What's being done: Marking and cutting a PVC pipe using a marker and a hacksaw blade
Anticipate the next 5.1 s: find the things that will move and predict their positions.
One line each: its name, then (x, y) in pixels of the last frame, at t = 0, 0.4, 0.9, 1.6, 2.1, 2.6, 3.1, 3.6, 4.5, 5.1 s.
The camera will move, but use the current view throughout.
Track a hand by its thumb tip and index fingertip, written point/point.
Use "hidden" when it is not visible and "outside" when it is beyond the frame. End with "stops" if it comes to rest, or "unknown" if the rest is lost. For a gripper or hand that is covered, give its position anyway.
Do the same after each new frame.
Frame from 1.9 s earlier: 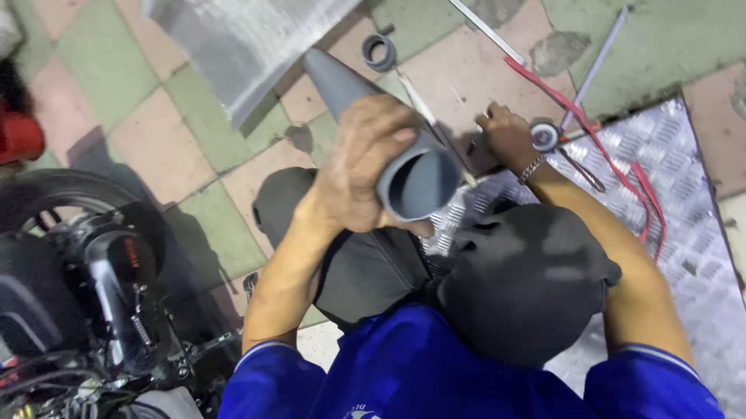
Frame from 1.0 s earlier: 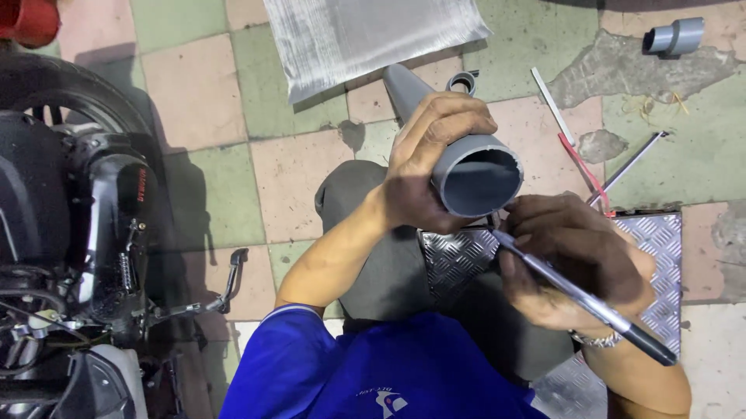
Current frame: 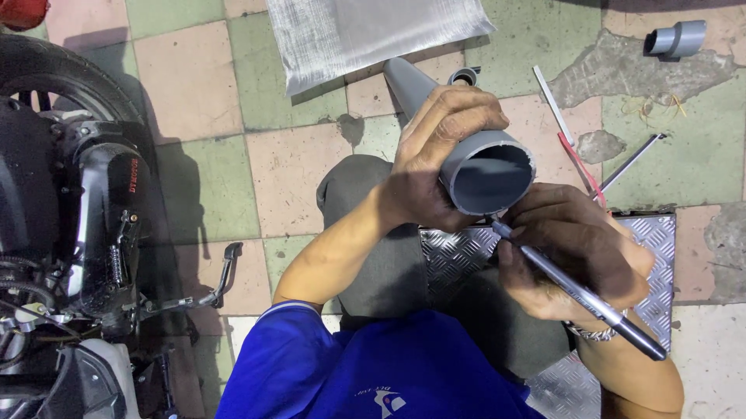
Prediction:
long gray PVC pipe: (446, 125) (447, 125) (447, 125) (450, 132) (447, 133) (448, 134) (446, 134) (443, 143) (434, 137) (430, 137)
black and silver marker: (578, 290) (575, 289) (575, 289) (619, 252) (613, 248) (615, 248) (594, 271) (606, 265) (617, 303) (570, 299)
left hand: (504, 184)/(500, 120) (504, 198)/(499, 122) (503, 194)/(498, 122) (509, 206)/(510, 135) (501, 200)/(509, 138) (501, 201)/(509, 139) (479, 208)/(513, 154) (467, 215)/(519, 171) (446, 211)/(509, 160) (441, 199)/(505, 154)
right hand: (503, 241)/(526, 233) (502, 242)/(525, 233) (502, 242)/(523, 234) (543, 193)/(591, 181) (538, 186)/(577, 177) (539, 187)/(579, 179) (520, 214)/(554, 211) (528, 207)/(562, 202) (537, 250)/(574, 246) (499, 254)/(528, 248)

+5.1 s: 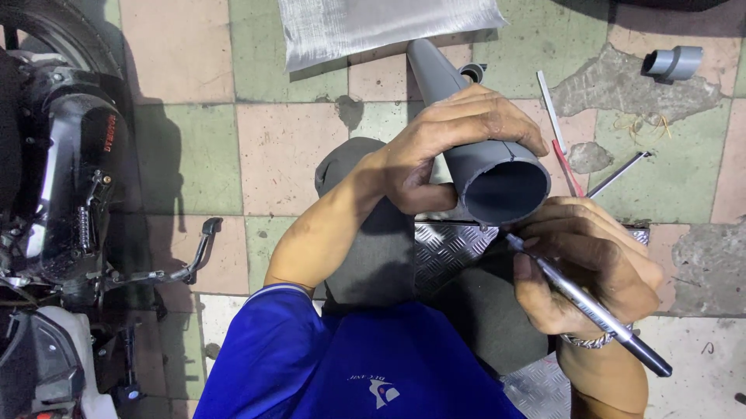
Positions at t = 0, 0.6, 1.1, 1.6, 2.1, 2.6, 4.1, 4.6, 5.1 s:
black and silver marker: (587, 303) (583, 302) (666, 243) (623, 224) (608, 224) (606, 226) (553, 307) (557, 316) (552, 314)
left hand: (472, 189)/(537, 150) (470, 194)/(536, 149) (469, 186)/(532, 147) (458, 201)/(528, 143) (465, 197)/(530, 146) (470, 193)/(530, 146) (494, 209)/(534, 143) (513, 204)/(531, 141) (508, 207)/(529, 139)
right hand: (517, 251)/(547, 249) (514, 246)/(544, 246) (643, 203)/(676, 204) (590, 194)/(604, 174) (566, 192)/(585, 177) (557, 202)/(590, 183) (497, 248)/(538, 252) (501, 249)/(534, 257) (500, 242)/(528, 256)

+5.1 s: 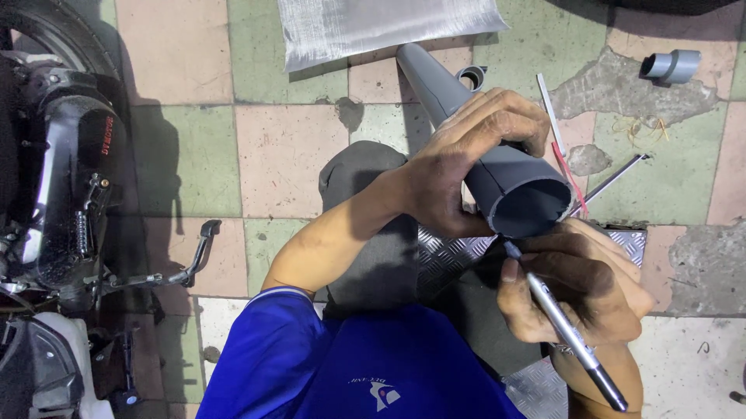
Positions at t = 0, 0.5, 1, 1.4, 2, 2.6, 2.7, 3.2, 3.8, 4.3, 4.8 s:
long gray PVC pipe: (472, 132) (471, 133) (471, 134) (471, 137) (489, 168) (504, 150) (489, 148) (468, 134) (454, 131) (448, 138) (449, 140)
black and silver marker: (564, 324) (560, 322) (571, 326) (637, 189) (551, 180) (570, 160) (554, 158) (573, 183) (518, 228) (477, 208) (483, 202)
left hand: (520, 216)/(543, 149) (518, 215)/(541, 149) (518, 216)/(541, 151) (517, 232)/(548, 168) (502, 277)/(552, 274) (491, 130)/(489, 76) (489, 123)/(476, 77) (485, 112)/(448, 67) (459, 105)/(456, 91) (450, 130)/(440, 99) (445, 108)/(441, 90)
right hand: (511, 250)/(539, 265) (507, 251)/(539, 267) (514, 264)/(545, 270) (605, 137)/(571, 162) (510, 169)/(496, 185) (516, 149)/(542, 162) (499, 148)/(531, 161) (536, 140)/(534, 161) (511, 203)/(503, 197) (457, 199)/(468, 198) (457, 197)/(471, 192)

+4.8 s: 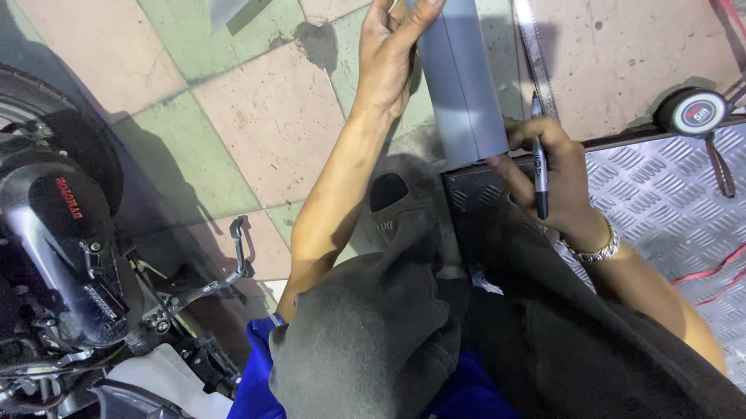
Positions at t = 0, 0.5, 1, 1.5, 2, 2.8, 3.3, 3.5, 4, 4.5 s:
long gray PVC pipe: (457, 64) (430, 61) (426, 62) (424, 53) (427, 43) (424, 19) (421, 17) (419, 17) (412, 17) (408, 20)
black and silver marker: (540, 157) (523, 149) (542, 164) (552, 236) (507, 223) (510, 206) (518, 208) (524, 216) (525, 208) (521, 206)
left hand: (432, 5)/outside (393, 22)/outside (394, 35)/outside (376, 17)/outside outside outside outside outside outside outside
right hand: (491, 157)/(515, 144) (462, 150)/(492, 126) (511, 177)/(502, 137) (512, 213)/(531, 191) (455, 175)/(471, 169) (448, 154)/(476, 148) (454, 155)/(475, 153) (462, 152)/(479, 157) (457, 147)/(480, 145) (458, 144)/(488, 139)

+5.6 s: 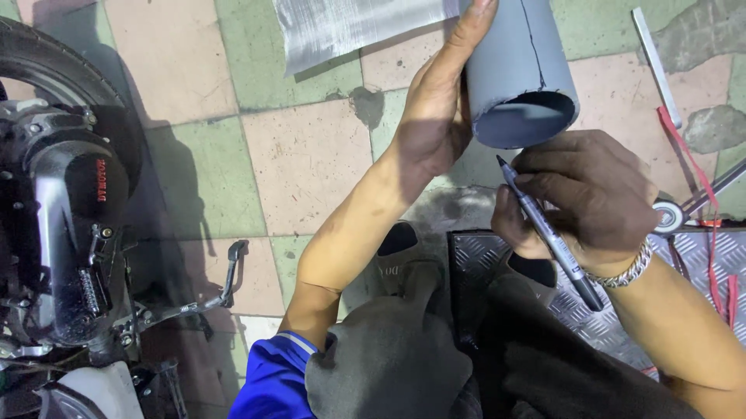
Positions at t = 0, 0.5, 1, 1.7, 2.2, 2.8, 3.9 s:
black and silver marker: (549, 233) (545, 225) (537, 224) (583, 228) (552, 227) (546, 224) (564, 227)
left hand: (480, 13)/outside outside (477, 1)/outside (474, 6)/outside (476, 5)/(513, 5) (474, 5)/(509, 1) (471, 9)/outside
right hand: (503, 185)/(517, 179) (498, 175)/(513, 172) (494, 172)/(503, 170) (530, 168)/(550, 173) (499, 178)/(520, 169) (498, 179)/(513, 168) (515, 175)/(530, 170)

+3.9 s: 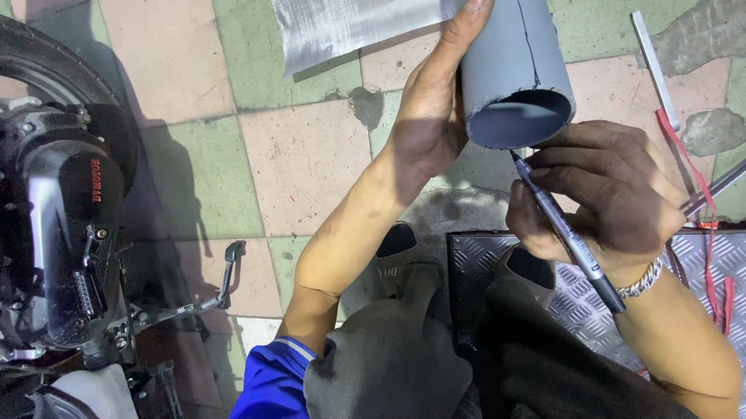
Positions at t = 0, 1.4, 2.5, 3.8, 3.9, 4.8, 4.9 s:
long gray PVC pipe: (514, 61) (514, 60) (511, 59) (522, 48) stops
black and silver marker: (567, 232) (554, 233) (567, 231) (560, 225) (561, 225) (553, 223) (555, 223)
left hand: (475, 11)/outside (475, 9)/(513, 6) (465, 13)/outside (463, 26)/(507, 5) (463, 27)/(499, 8) (457, 28)/(494, 3) (458, 26)/(499, 2)
right hand: (518, 179)/(532, 174) (503, 186)/(516, 176) (512, 177)/(531, 174) (510, 178)/(530, 169) (510, 177)/(527, 168) (506, 172)/(520, 163) (504, 174)/(518, 165)

